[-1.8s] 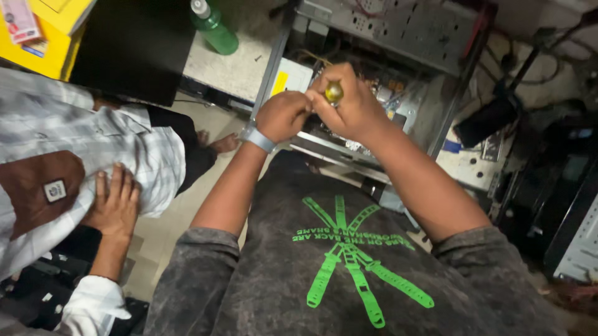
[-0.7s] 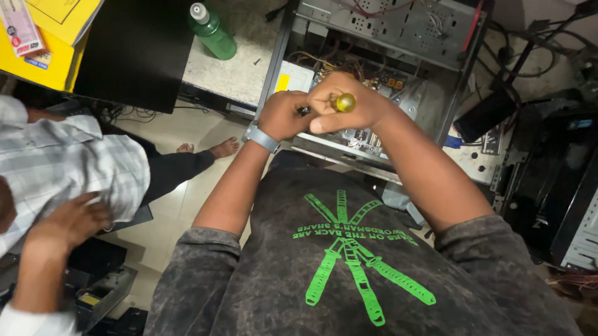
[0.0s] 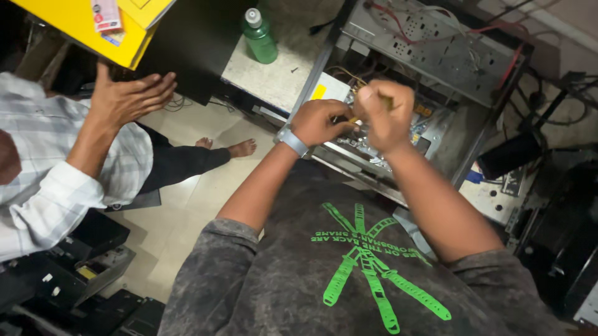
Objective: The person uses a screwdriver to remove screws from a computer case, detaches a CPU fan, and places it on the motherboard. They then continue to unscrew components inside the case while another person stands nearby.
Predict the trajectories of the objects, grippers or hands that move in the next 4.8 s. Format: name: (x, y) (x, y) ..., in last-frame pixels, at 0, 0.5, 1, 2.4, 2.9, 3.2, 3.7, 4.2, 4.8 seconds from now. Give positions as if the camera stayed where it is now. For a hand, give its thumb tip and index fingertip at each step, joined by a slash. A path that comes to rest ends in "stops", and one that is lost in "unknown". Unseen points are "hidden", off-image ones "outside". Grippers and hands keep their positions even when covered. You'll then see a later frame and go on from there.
left hand: (356, 131)/(350, 120) (352, 127)/(351, 118) (346, 122)/(347, 112) (345, 123)/(345, 116) (346, 122)/(345, 115) (346, 125)/(345, 117) stops
right hand: (367, 93)/(368, 114) (380, 71)/(378, 95) (356, 100)/(358, 102) (349, 105)/(351, 108) (354, 101)/(356, 105) (354, 105)/(355, 109) (352, 109)/(353, 113) (351, 113)/(353, 116) (363, 115)/(364, 124)

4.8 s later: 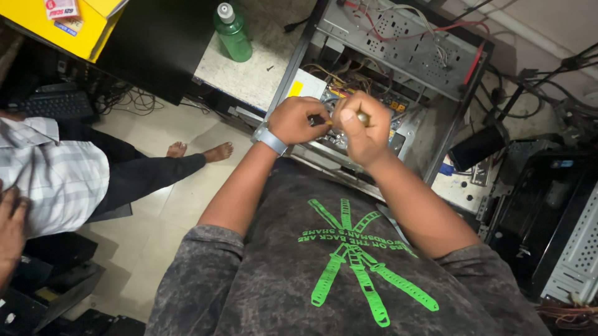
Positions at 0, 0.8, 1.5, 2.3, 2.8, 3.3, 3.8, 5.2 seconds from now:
yellow-handled screwdriver: (348, 119) (343, 102) (346, 106) (340, 114) (345, 111) (342, 116) (348, 116) (344, 113)
left hand: (328, 128)/(325, 121) (330, 121)/(332, 114) (331, 122)/(332, 116) (330, 128)/(331, 117) (337, 127)/(333, 120) (336, 131)/(339, 116) stops
right hand: (346, 114)/(347, 123) (353, 79)/(347, 88) (346, 90)/(354, 88) (328, 117)/(339, 95) (338, 110)/(347, 95) (347, 123)/(343, 98) (348, 121)/(368, 97) (355, 120)/(362, 93)

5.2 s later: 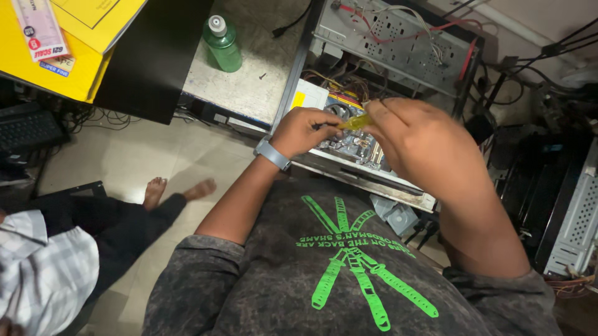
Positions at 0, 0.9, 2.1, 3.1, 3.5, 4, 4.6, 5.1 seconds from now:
right hand: (367, 134)/(373, 106) (356, 123)/(372, 106) (357, 127)/(364, 100) (365, 133)/(342, 110) (346, 119)/(367, 104) (359, 139)/(347, 126) (352, 123)/(363, 100) (362, 134)/(364, 107)

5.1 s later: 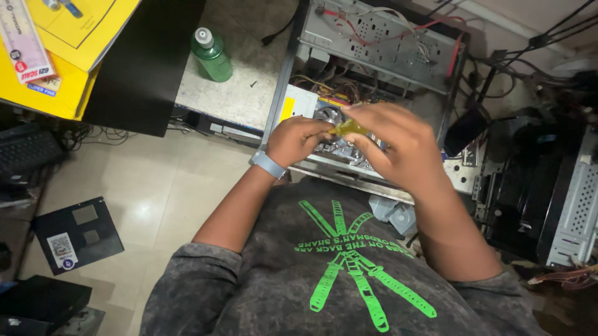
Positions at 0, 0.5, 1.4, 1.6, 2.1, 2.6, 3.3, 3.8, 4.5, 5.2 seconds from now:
yellow-handled screwdriver: (342, 129) (345, 126) (342, 126) (342, 126) (337, 125) (341, 123) (329, 112) (326, 106) (328, 108) (330, 114)
left hand: (325, 135)/(332, 128) (329, 138)/(332, 128) (331, 139)/(333, 128) (330, 137)/(332, 125) (328, 136)/(331, 126) (335, 136)/(335, 122) (318, 129)/(318, 121) (320, 129)/(321, 115) (319, 129)/(317, 120) (324, 133)/(323, 120)
right hand: (350, 141)/(351, 114) (348, 132)/(362, 111) (342, 126)/(367, 108) (337, 131)/(360, 120) (345, 131)/(354, 100) (343, 122)/(357, 106) (331, 126)/(346, 89) (336, 117)/(340, 85) (329, 117)/(338, 92) (337, 122)/(339, 100)

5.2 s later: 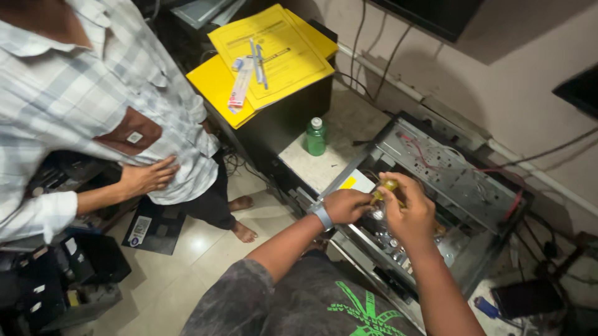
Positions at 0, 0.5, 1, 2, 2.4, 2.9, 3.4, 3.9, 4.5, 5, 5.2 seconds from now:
yellow-handled screwdriver: (380, 192) (383, 192) (376, 200) (382, 197) (383, 198) (378, 197) (376, 196) (377, 196) (380, 197) (385, 201) (387, 203)
right hand: (382, 189)/(387, 174) (383, 186)/(398, 173) (387, 203)/(378, 178) (389, 194)/(391, 178) (385, 195)/(391, 181) (383, 197)/(386, 181) (381, 191)/(384, 179) (379, 185)/(387, 177) (386, 192)/(385, 178) (381, 188)/(380, 204) (385, 198)/(391, 213)

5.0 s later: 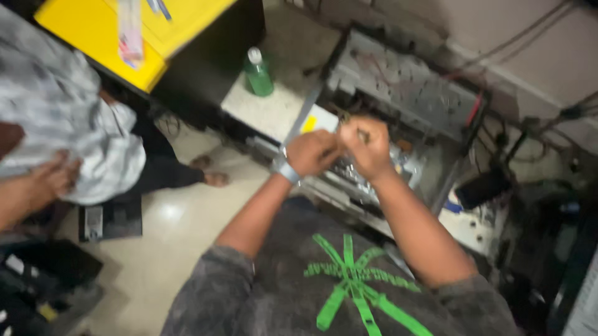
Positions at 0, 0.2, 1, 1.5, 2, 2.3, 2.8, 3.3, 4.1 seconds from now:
yellow-handled screwdriver: (350, 141) (353, 142) (357, 147) (355, 143) (354, 154) (355, 138) (355, 154) (363, 151) (361, 141)
right hand: (345, 129)/(346, 146) (351, 141)/(359, 154) (344, 153)/(360, 156) (343, 143)/(359, 129) (345, 162)/(364, 162) (343, 137)/(354, 127) (342, 161)/(362, 162) (349, 141)/(353, 153) (352, 139)/(373, 126)

